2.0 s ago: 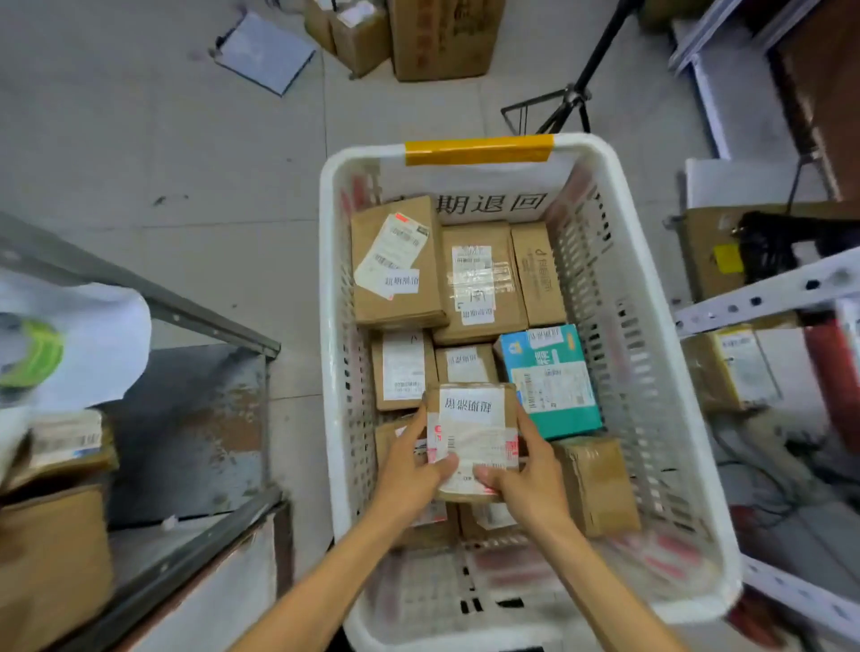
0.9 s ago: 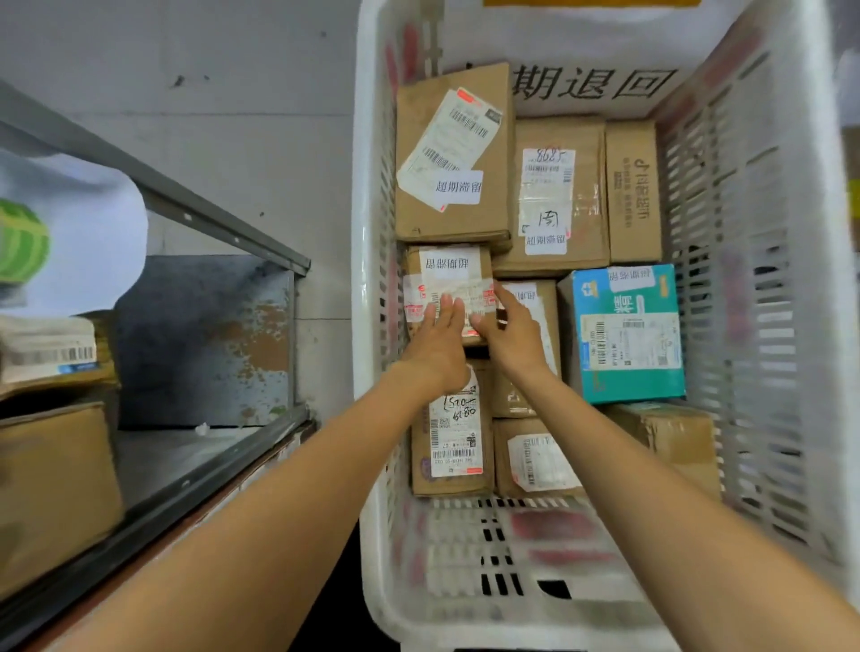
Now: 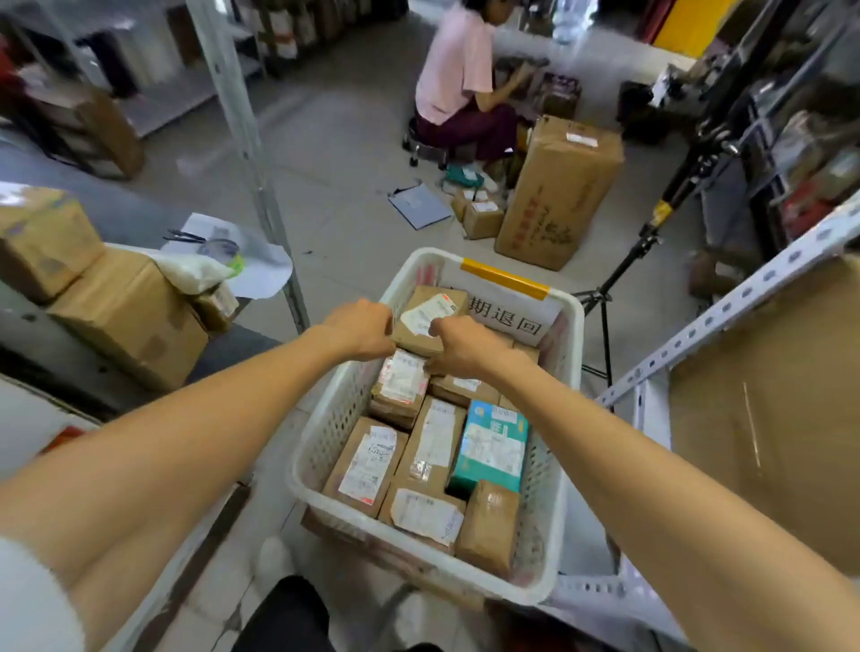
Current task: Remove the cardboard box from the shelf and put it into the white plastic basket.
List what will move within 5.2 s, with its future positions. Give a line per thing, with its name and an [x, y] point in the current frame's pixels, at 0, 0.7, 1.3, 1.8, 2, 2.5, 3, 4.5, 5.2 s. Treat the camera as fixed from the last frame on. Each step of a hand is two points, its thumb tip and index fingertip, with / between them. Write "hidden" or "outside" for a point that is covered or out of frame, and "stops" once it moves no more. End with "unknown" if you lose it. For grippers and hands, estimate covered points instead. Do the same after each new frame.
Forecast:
left hand: [388, 343]/[382, 335] outside unknown
right hand: [424, 364]/[434, 337] outside unknown

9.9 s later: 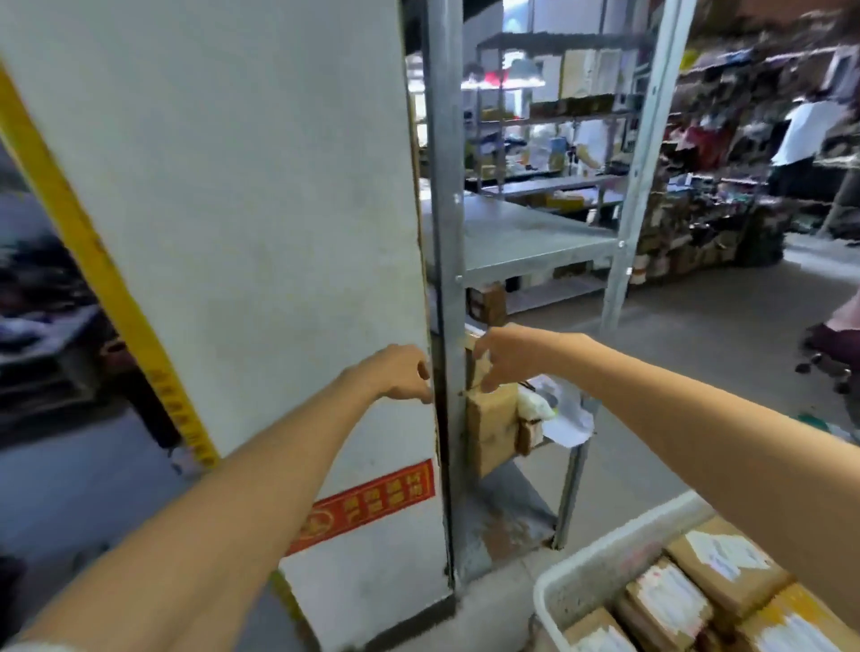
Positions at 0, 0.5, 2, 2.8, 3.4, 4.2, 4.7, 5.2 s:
left hand: [433, 399]/[427, 381] outside unknown
right hand: [481, 390]/[480, 361] outside unknown

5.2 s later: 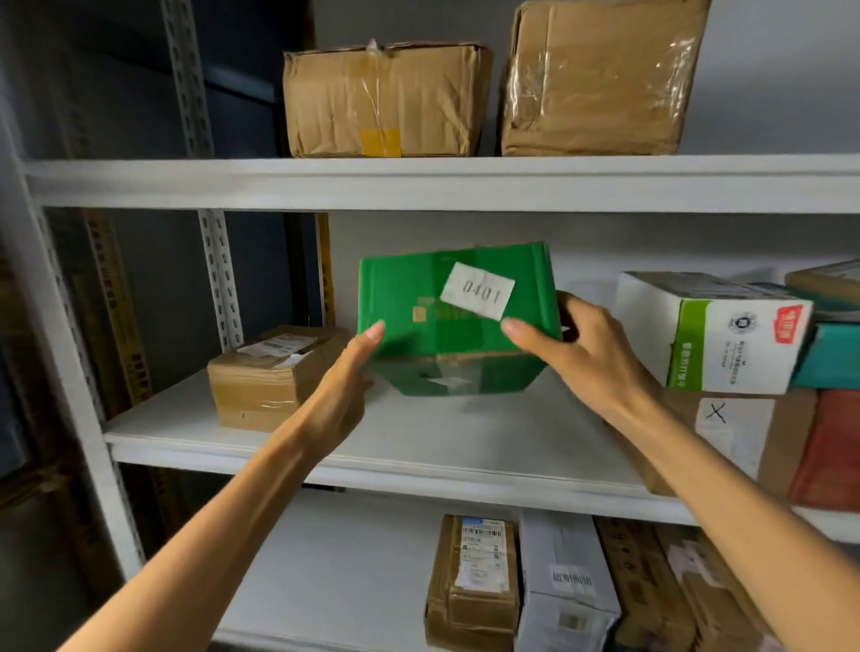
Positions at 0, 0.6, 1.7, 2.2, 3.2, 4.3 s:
green and brown box labelled 0401: [460, 317] [440, 405] [377, 388] stops
white and lime-green printed carton: [714, 333] [714, 333] [714, 333] [714, 333] [697, 332] [701, 347]
left hand: [377, 323]/[397, 321] [390, 393]/[400, 362] [447, 419]/[459, 385] [612, 502]/[610, 481] [689, 385]/[659, 326] [764, 353]/[721, 359]
right hand: [503, 323]/[517, 314] [469, 393]/[494, 368] [456, 453]/[472, 406] [728, 544]/[715, 490] outside [815, 338]/[826, 356]

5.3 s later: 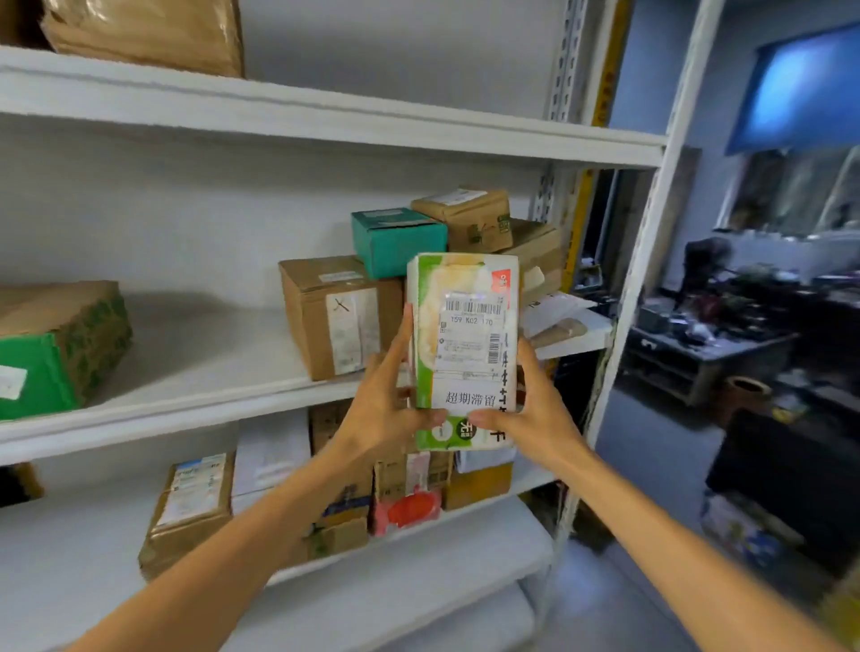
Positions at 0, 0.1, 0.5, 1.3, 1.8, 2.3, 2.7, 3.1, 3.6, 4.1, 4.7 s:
white and lime-green printed carton: [464, 350] [537, 374] outside hidden hidden hidden hidden hidden hidden hidden hidden
left hand: [454, 416]/[413, 308] [524, 444]/[492, 330] outside unknown
right hand: [468, 417]/[493, 333] [537, 441]/[574, 353] outside unknown

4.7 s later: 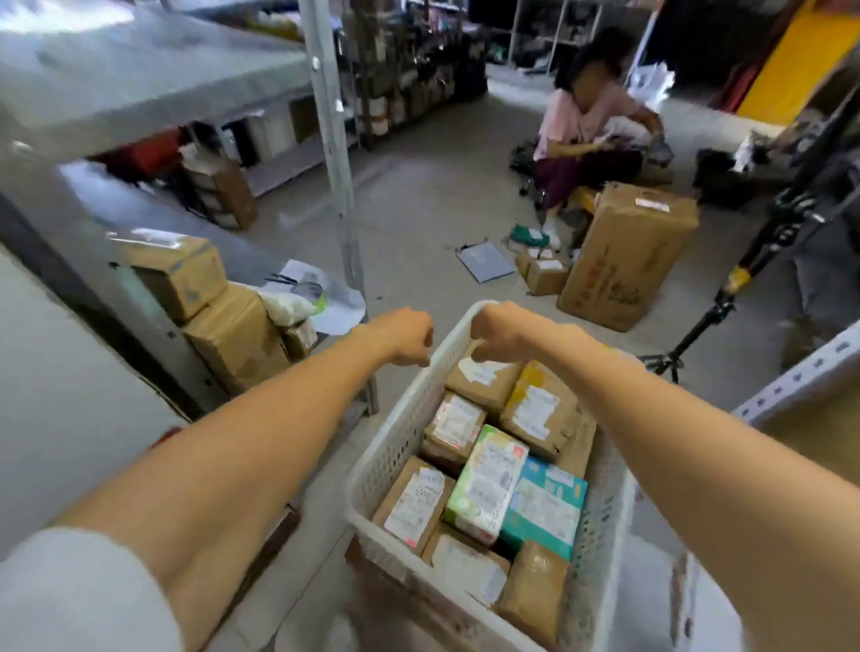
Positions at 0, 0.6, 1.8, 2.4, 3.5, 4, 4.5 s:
left hand: [425, 362]/[425, 347] outside unknown
right hand: [473, 356]/[476, 340] outside unknown

